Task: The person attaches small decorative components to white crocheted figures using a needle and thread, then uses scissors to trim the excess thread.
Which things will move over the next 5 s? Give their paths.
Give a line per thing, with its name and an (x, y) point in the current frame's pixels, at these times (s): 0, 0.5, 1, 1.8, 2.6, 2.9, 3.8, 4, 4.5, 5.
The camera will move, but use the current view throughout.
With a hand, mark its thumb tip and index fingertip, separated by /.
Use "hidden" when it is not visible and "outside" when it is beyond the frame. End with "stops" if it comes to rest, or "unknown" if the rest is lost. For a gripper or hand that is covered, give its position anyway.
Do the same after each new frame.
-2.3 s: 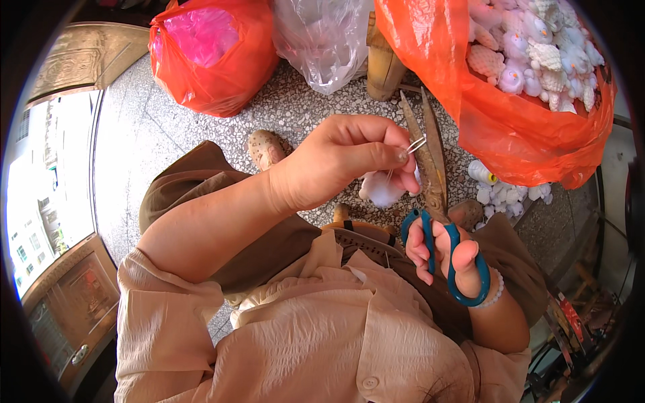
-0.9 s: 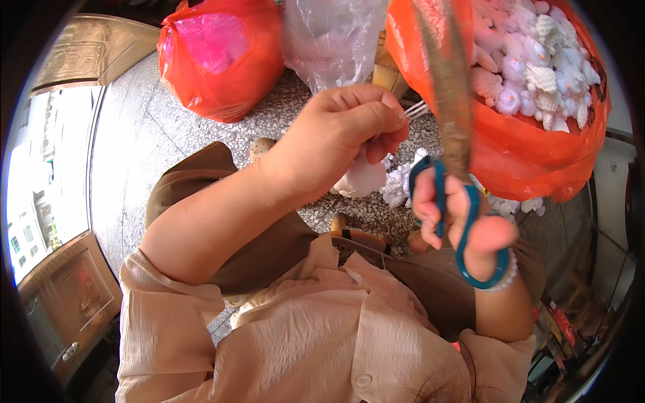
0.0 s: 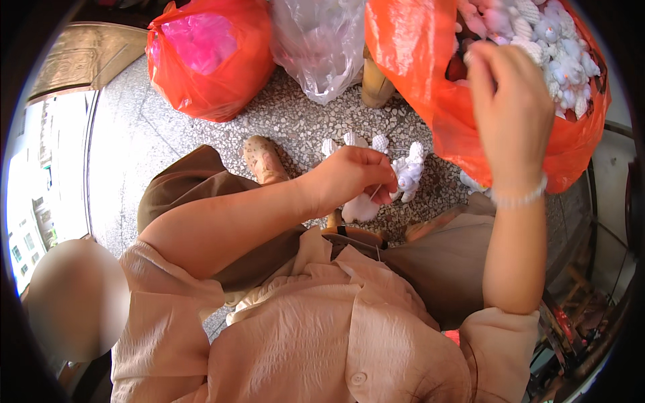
teal-handled scissors: (473, 88) (472, 64) stops
white crocheted snowman figure: (361, 208) (367, 233) (388, 244) hidden (415, 245) (417, 234) hidden hidden (412, 208) (410, 229)
left hand: (395, 173)/(396, 185) (401, 212)/(401, 221) (418, 232)/(424, 229) (408, 238)/(417, 241) (413, 231)/(412, 227) (410, 218)/(413, 218) (403, 218)/(404, 215) stops
right hand: (487, 57)/(491, 52) (422, 217)/(421, 194) (440, 220)/(445, 221) (433, 221)/(422, 227) (425, 224)/(427, 228) (419, 229)/(426, 221) (421, 227)/(423, 220) (418, 227)/(422, 219) (420, 225)/(421, 220) (418, 221)/(422, 214)

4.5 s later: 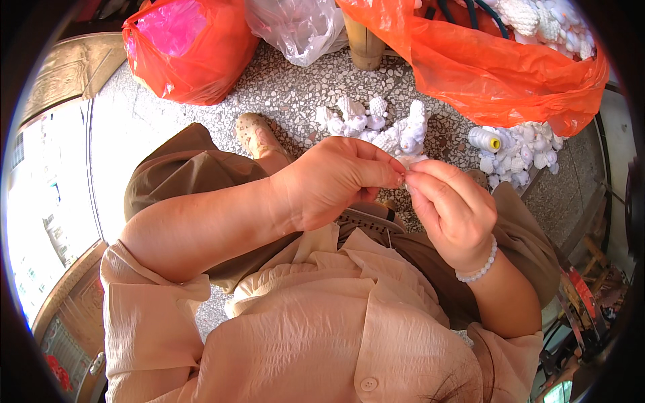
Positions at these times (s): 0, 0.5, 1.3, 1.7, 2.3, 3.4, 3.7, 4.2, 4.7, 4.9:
white crocheted snowman figure: (408, 162) (408, 189) (404, 201) (403, 205) (417, 237) hidden hidden hidden hidden hidden
white crocheted snowman figure: hidden hidden hidden hidden hidden (405, 105) (382, 114) (434, 170) (426, 166) (423, 163)
left hand: (397, 176)/(400, 173) (399, 174)/(400, 171) (394, 177)/(404, 167) (389, 173)/(396, 168) (389, 173)/(399, 173) (359, 128)/(364, 123) (371, 141)/(377, 113) (373, 95)/(405, 106) (380, 191)/(421, 186) (409, 199)/(447, 203)
right hand: (419, 183)/(420, 175) (417, 179)/(421, 170) (416, 181)/(421, 177) (415, 185)/(417, 178) (410, 184)/(410, 177) (415, 117)/(414, 121) (396, 105)/(392, 113) (436, 126)/(432, 138) (415, 150)/(427, 119) (412, 149)/(428, 123)

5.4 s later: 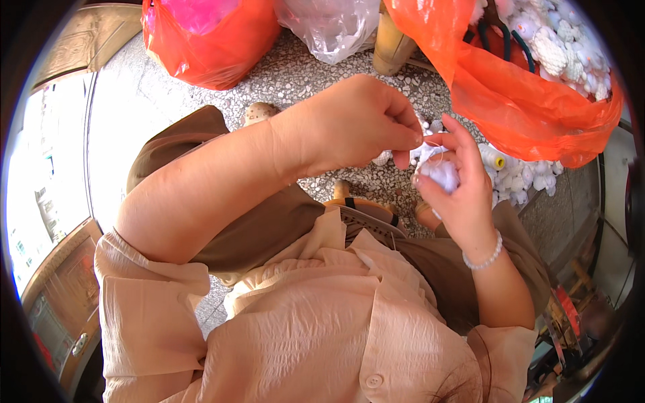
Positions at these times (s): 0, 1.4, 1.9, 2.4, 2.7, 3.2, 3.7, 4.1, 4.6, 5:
white crocheted snowman figure: (438, 173) (366, 173) (374, 132) (407, 163) (405, 172) (358, 197) (347, 201) (343, 203) (357, 219) (351, 218)
left hand: (421, 143)/(418, 146) (392, 136)/(410, 123) (371, 155)/(396, 97) (391, 191)/(451, 134) (387, 191)/(440, 105) (406, 180)/(408, 175) (402, 185)/(402, 197) (397, 184)/(398, 203) (409, 190)/(409, 195) (407, 179)/(403, 187)
right hand: (422, 179)/(444, 122) (475, 146)/(468, 150) (495, 138)/(482, 135) (412, 174)/(409, 164) (443, 159)/(438, 158) (440, 164)/(425, 158) (439, 164)/(425, 150) (433, 181)/(434, 179) (426, 179)/(425, 179) (445, 164)/(432, 149)

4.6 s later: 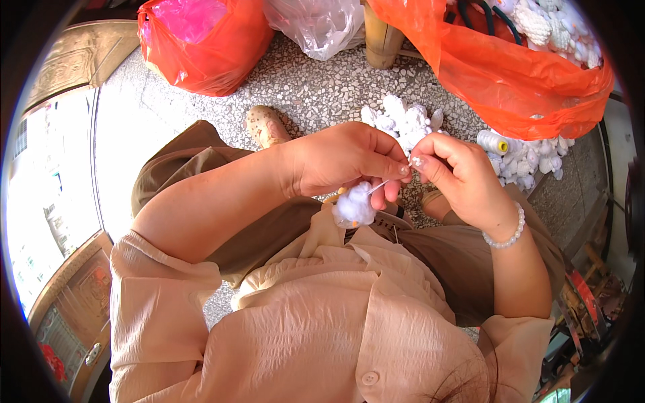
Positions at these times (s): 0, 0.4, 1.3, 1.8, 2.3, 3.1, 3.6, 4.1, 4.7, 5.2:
teal-handled scissors: (475, 4) (475, 4) outside (536, 8) (439, 159) (424, 173) (435, 177) (499, 123) outside (520, 4)
white crocheted snowman figure: (353, 207) (346, 206) (338, 167) (342, 160) (319, 140) (347, 158) (373, 158) (381, 138) (396, 160) (385, 181)
left hand: (403, 172)/(404, 178) (400, 161)/(397, 170) (405, 127)/(399, 133) (404, 115)/(401, 119) (358, 69)/(362, 77) (375, 110)/(378, 121) (384, 114)/(385, 127) (395, 104)/(403, 114) (424, 121)/(426, 129) (429, 154)/(426, 159)
right hand: (420, 159)/(419, 160) (438, 142)/(422, 128) (476, 20)/(500, 29) unknown

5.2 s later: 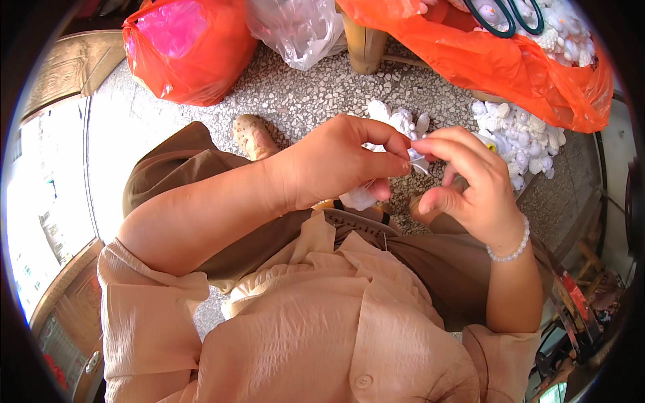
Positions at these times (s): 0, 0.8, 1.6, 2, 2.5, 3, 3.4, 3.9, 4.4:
white crocheted snowman figure: (360, 196) (358, 200) (364, 202) (388, 208) (419, 215) (444, 200) (434, 188) (421, 174) (409, 162)
left hand: (403, 168)/(401, 173) (404, 175)/(407, 175) (407, 174)/(411, 176) (413, 177)/(419, 179) (397, 196)/(404, 193) (395, 185)/(401, 177) (394, 186)/(400, 182) (399, 185)/(403, 178) (393, 186)/(393, 181)
right hand: (424, 176)/(427, 141) (419, 194)/(430, 165) (432, 174)/(435, 170) (432, 171)/(422, 169) (425, 179)/(416, 185) (421, 182)/(424, 179) (420, 186)/(424, 175) (422, 194)/(420, 180) (414, 185)/(419, 180)

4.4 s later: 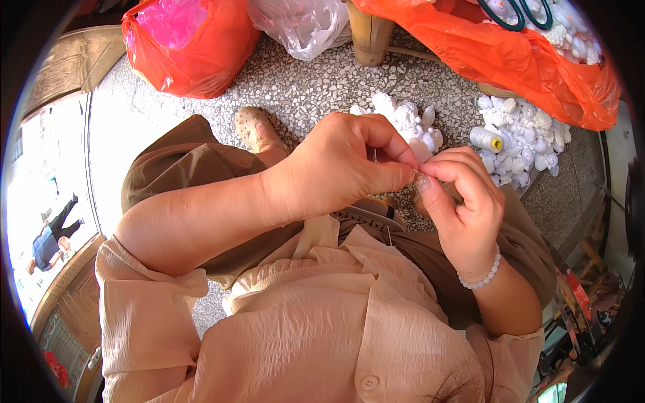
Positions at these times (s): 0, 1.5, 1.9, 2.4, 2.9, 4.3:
white crocheted snowman figure: (420, 152) (426, 255) (433, 242) (433, 244) (436, 246) hidden
left hand: (403, 177)/(403, 172) (395, 180)/(404, 173) (393, 181)/(402, 171) (389, 178)/(402, 172) (393, 177)/(407, 168) (368, 122)/(369, 113)
right hand: (426, 177)/(431, 171) (420, 188)/(421, 188) (420, 193)/(412, 186) (418, 191)/(410, 185) (419, 189)/(410, 186) (414, 143)/(417, 138)

